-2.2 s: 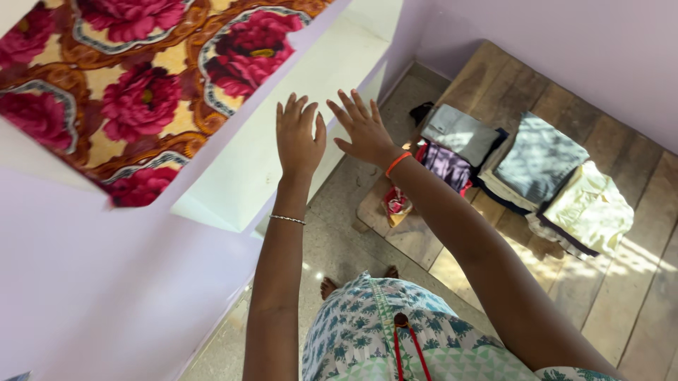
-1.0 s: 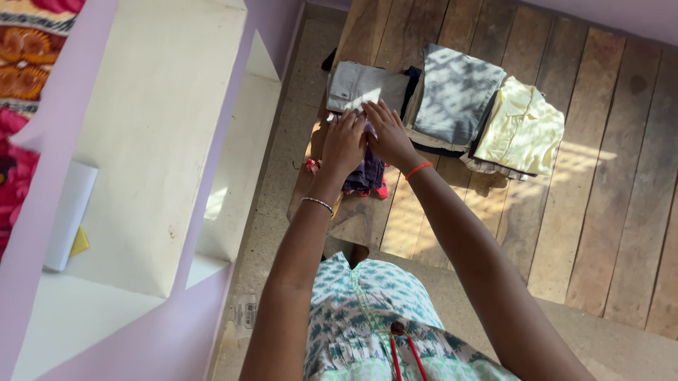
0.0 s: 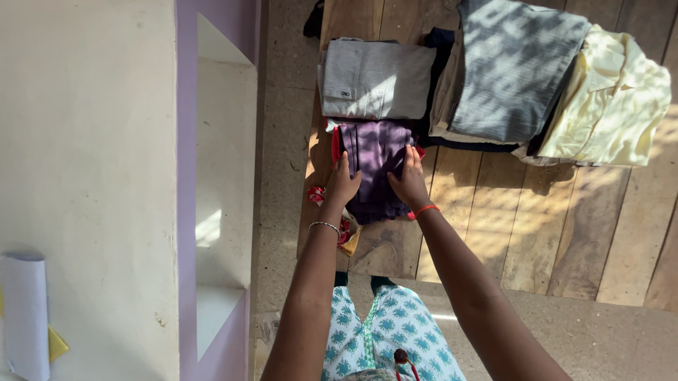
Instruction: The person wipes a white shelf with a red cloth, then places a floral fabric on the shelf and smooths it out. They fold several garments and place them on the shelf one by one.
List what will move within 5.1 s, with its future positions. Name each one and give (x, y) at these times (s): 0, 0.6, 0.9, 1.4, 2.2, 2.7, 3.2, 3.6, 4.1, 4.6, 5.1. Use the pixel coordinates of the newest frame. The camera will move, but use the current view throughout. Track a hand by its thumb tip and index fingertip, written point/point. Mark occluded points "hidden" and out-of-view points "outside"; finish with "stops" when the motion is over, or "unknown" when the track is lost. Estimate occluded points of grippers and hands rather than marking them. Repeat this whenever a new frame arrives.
dark purple folded garment: (375, 169) (375, 175) (375, 176) (375, 175) (380, 149) (392, 130) (303, 170) (109, 230) outside outside outside
left hand: (360, 171)/(342, 151) (361, 171)/(341, 161) (360, 175)/(341, 163) (367, 176)/(348, 170) (360, 168)/(323, 144) (342, 221)/(343, 209) (226, 368)/(223, 379) outside outside outside outside
right hand: (389, 174)/(411, 145) (386, 167)/(408, 151) (387, 173)/(399, 159) (383, 175)/(394, 164) (397, 174)/(411, 147) (413, 172)/(438, 147) (302, 249)/(290, 199) (75, 356)/outside outside outside outside

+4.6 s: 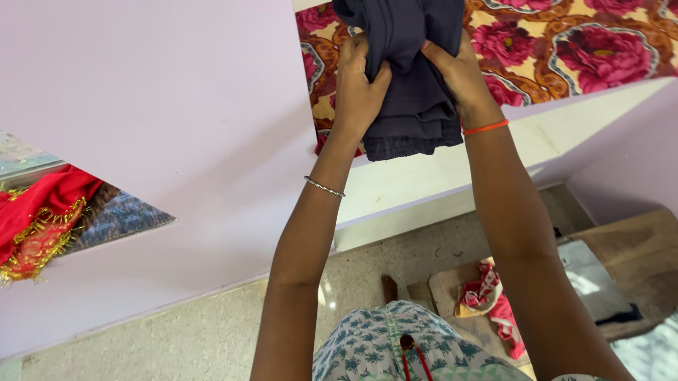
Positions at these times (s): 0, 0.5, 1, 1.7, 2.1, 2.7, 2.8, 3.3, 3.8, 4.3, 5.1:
dark purple folded garment: (411, 69) (376, 36) (349, 56) (350, 56) (352, 62) (361, 55) (360, 57) (340, 70) stops
left hand: (387, 64)/(381, 37) (361, 19)/(349, 1) (331, 45)/(306, 12) (336, 50)/(313, 11) (335, 50)/(318, 16) (338, 35)/(328, 6) (348, 37)/(338, 11) (354, 55)/(334, 36) (353, 56)/(333, 42) (354, 94)/(340, 77) (510, 210)/(515, 187)
right hand: (425, 45)/(434, 19) (388, 8)/(380, 11) (362, 31)/(370, 26) (366, 28)/(369, 21) (372, 34)/(375, 24) (383, 9)/outside (375, 21)/(375, 2) (367, 60)/(360, 32) (368, 80)/(371, 52) (366, 112)/(380, 80) (503, 220)/(523, 195)

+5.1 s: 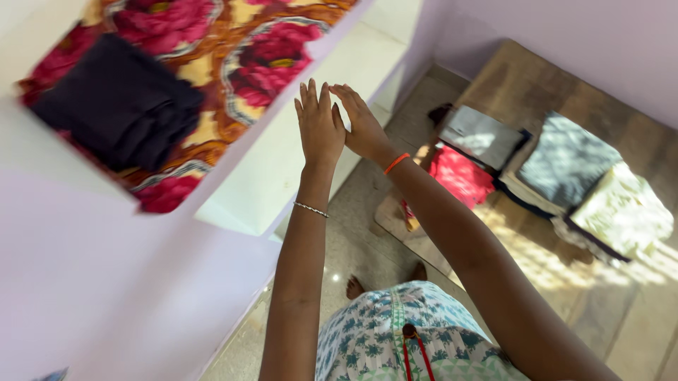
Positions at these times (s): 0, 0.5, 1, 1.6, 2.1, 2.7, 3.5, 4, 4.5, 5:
red polka-dot garment: (461, 176) (461, 176) (461, 176) (463, 201) (464, 207) (481, 188) (485, 126) (432, 109) (327, 122) (185, 124)
left hand: (334, 107)/(324, 84) (465, 136)/(464, 117) (469, 191)/(462, 175) (448, 195)/(435, 183) (452, 202)/(436, 197) (464, 188)/(458, 186) (458, 128)/(452, 121) (400, 110)/(392, 101) (295, 126)/(285, 114) (136, 125)/(133, 117)
right hand: (335, 119)/(331, 88) (470, 146)/(476, 119) (487, 196)/(492, 182) (477, 214)/(483, 210) (471, 212)/(470, 213) (486, 198)/(487, 195) (501, 129)/(500, 121) (454, 99)/(449, 87) (348, 94)/(343, 82) (201, 78)/(191, 60)

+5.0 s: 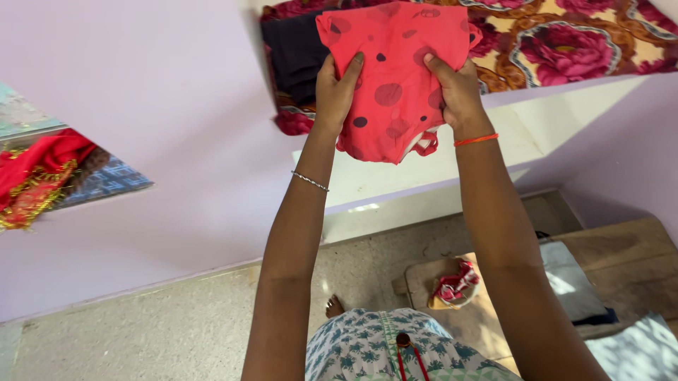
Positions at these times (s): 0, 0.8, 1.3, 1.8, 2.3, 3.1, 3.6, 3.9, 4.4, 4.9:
red polka-dot garment: (394, 76) outside (340, 8) (335, 3) (325, 3) (325, 3) (325, 3) (328, 13) stops
left hand: (360, 56)/(358, 51) outside outside (301, 14)/outside (318, 15)/outside (329, 26)/(325, 5) (342, 18)/outside (343, 26)/(327, 7) stops
right hand: (428, 57)/(429, 42) outside outside outside (323, 14)/outside (342, 61)/(336, 18) (342, 56)/(336, 15) outside outside outside

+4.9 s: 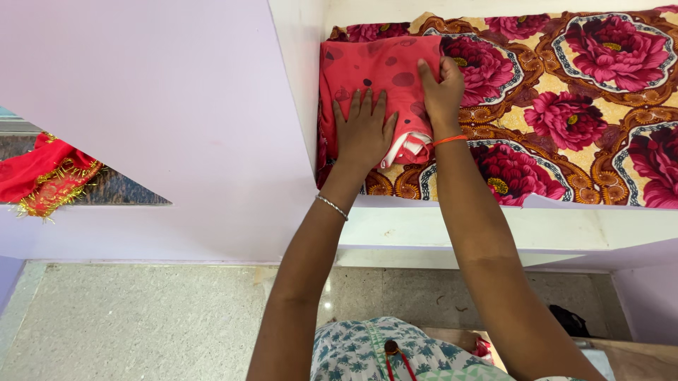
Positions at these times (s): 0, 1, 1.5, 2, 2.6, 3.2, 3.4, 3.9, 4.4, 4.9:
red polka-dot garment: (380, 95) (376, 96) (381, 93) (375, 96) (373, 96) (367, 98) (351, 113) stops
left hand: (395, 115)/(380, 91) (404, 113)/(392, 83) (361, 70)/(338, 48) (355, 94)/(338, 66) (332, 122)/(328, 93) (358, 166)/(351, 113) (347, 155)/(347, 109) (346, 170)/(343, 128) (381, 217)/(391, 183) (480, 337)/(515, 316)
right hand: (424, 61)/(430, 72) (399, 78)/(410, 53) (395, 79)/(409, 51) (391, 80)/(403, 50) (388, 85)/(402, 57) (356, 156)/(358, 108) (354, 158)/(359, 111) (353, 181)/(362, 137) (385, 227)/(396, 194) (490, 343)/(518, 324)

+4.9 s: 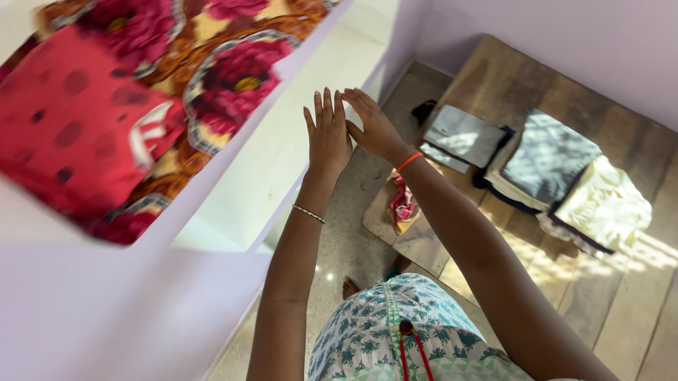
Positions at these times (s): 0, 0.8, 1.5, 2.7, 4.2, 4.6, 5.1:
grey folded garment with logo: (464, 134) (464, 134) (464, 134) (485, 148) (486, 107) (470, 96) (441, 83)
left hand: (340, 129)/(336, 93) (460, 168)/(472, 141) (454, 177)/(463, 157) (442, 167)/(430, 166) (428, 134)/(425, 138) (416, 128)/(408, 122) (392, 116)/(379, 104)
right hand: (347, 126)/(342, 96) (473, 163)/(480, 141) (463, 173)/(470, 160) (482, 186)/(478, 192) (493, 136)/(487, 125) (485, 115)/(476, 105) (468, 91)/(457, 79)

